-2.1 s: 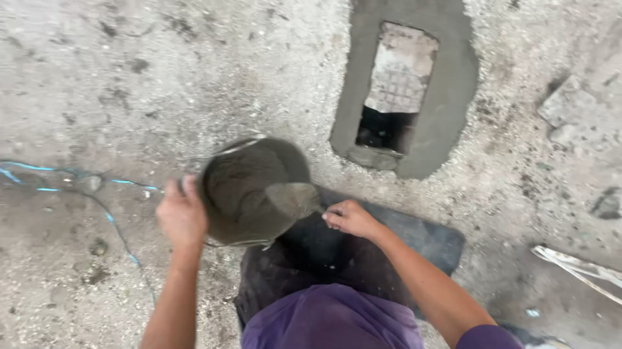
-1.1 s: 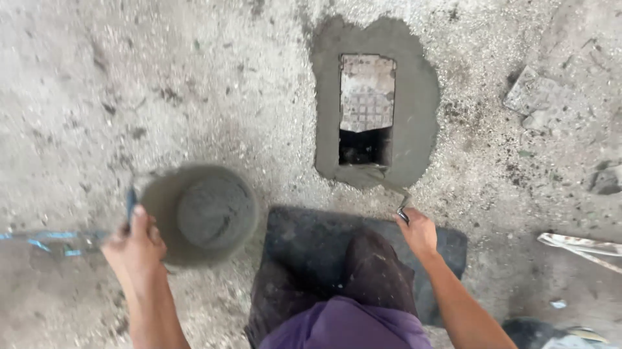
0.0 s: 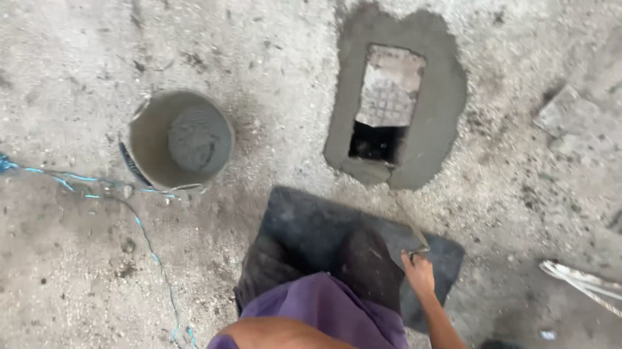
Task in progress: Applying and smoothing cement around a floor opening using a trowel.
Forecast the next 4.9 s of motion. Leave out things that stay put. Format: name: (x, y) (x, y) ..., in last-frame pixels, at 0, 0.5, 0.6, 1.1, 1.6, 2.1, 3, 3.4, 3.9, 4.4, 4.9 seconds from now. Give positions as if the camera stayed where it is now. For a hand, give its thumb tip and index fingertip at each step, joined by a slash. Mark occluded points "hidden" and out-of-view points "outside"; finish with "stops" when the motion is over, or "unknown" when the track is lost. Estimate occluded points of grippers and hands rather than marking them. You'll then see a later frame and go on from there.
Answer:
pointed metal trowel: (419, 236) (454, 247) (445, 252) (421, 261) (400, 180) (398, 177) (397, 178) (397, 182) (399, 183) (412, 188) (395, 207)
right hand: (403, 257)/(412, 273) (429, 267)/(429, 279) (423, 269)/(426, 281) (402, 283)/(409, 299) (402, 191)/(413, 201) (400, 195)/(411, 197) (396, 196)/(406, 199) (396, 199)/(406, 200) (398, 199)/(407, 201) (404, 209)/(414, 215) (389, 220)/(392, 233)

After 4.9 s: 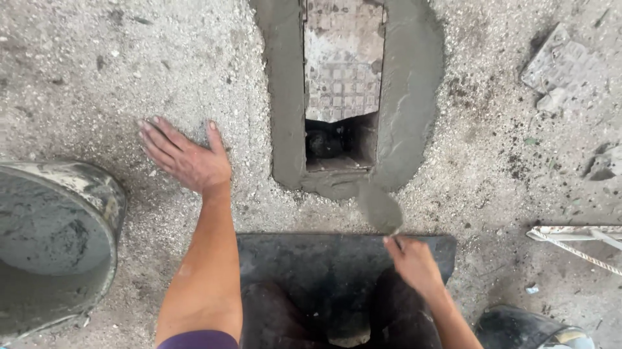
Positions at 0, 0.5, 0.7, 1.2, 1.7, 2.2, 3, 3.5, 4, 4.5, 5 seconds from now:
pointed metal trowel: (387, 219) (379, 226) (364, 232) (364, 223) (389, 234) (386, 225) (374, 208) (378, 213) (337, 218) (354, 215) (384, 198)
right hand: (386, 240)/(391, 253) (378, 250)/(380, 265) (372, 256)/(381, 268) (374, 243)/(369, 257) (397, 246)/(390, 262) (397, 238)/(388, 254) (387, 220)/(382, 234) (394, 226)/(384, 241) (350, 231)/(342, 245) (366, 234)/(359, 250) (388, 216)/(393, 233)

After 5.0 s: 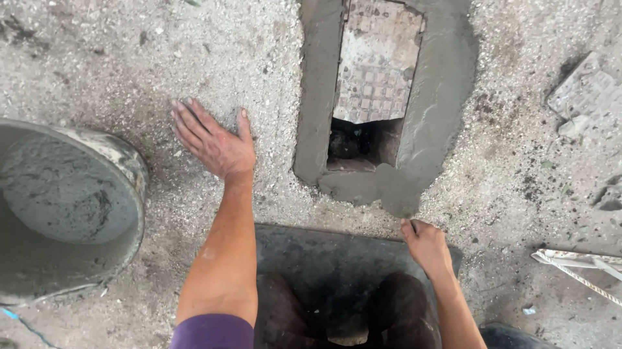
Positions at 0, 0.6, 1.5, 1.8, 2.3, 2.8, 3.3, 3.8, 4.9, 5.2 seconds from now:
pointed metal trowel: (401, 204) (352, 201) (364, 223) (341, 232) (335, 230) (333, 241) (369, 241) (341, 226) (325, 219) (363, 214)
right hand: (405, 222)/(406, 240) (364, 228)/(366, 233) (368, 248)/(365, 261) (344, 250)/(339, 265) (344, 251)/(339, 265) (340, 256)/(334, 272) (377, 254)/(366, 269) (349, 246)/(343, 263) (334, 235)/(326, 251) (370, 231)/(362, 246)

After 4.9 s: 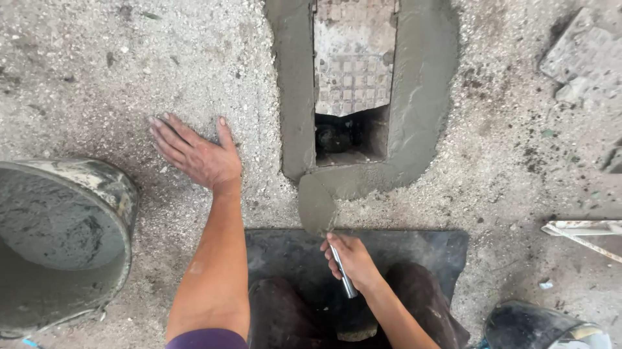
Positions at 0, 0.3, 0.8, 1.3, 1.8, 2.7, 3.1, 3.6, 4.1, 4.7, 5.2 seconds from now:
pointed metal trowel: (320, 218) (358, 209) (394, 209) (417, 208) (403, 207) (447, 226) (403, 220) (330, 251) (412, 231) (370, 242) (369, 245)
right hand: (330, 233)/(324, 250) (366, 225)/(360, 241) (402, 227)/(393, 239) (424, 223)/(415, 238) (415, 219)/(410, 237) (457, 244)/(449, 260) (408, 245)/(404, 248) (351, 271)/(347, 288) (392, 255)/(399, 257) (381, 256)/(373, 273) (377, 255)/(372, 276)

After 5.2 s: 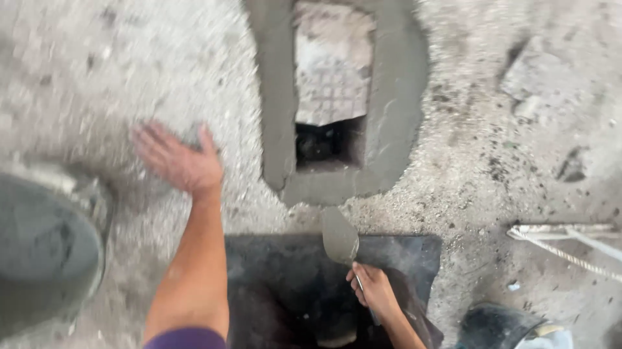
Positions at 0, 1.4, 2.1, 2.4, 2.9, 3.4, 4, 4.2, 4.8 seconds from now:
pointed metal trowel: (344, 248) (384, 196) (405, 177) (433, 161) (423, 182) (430, 148) (433, 161) (454, 195) (381, 226)
right hand: (352, 258)/(347, 279) (399, 207)/(398, 225) (418, 193)/(429, 209) (441, 182)/(444, 196) (435, 200)/(439, 214) (444, 161)/(452, 177) (445, 175)/(445, 191) (466, 215)/(460, 232) (398, 247)/(395, 267)

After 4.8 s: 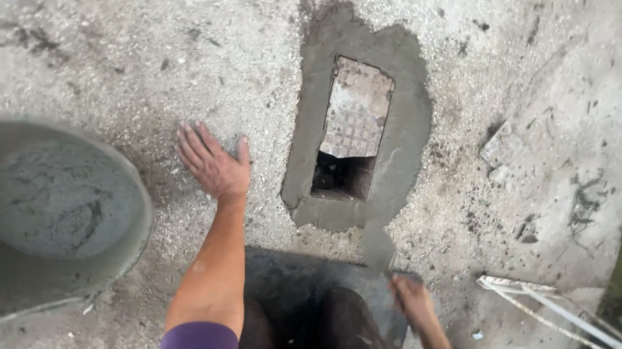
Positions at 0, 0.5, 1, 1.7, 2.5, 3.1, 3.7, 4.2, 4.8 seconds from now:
pointed metal trowel: (382, 255) (401, 173) (429, 158) (424, 170) (411, 200) (415, 196) (426, 245) (412, 227) (418, 201)
right hand: (397, 276)/(392, 295) (406, 191)/(398, 202) (431, 176)/(422, 187) (429, 189)/(420, 199) (413, 217)/(403, 228) (417, 215)/(408, 225) (432, 261)/(420, 274) (418, 244)/(412, 258) (424, 219)/(417, 230)

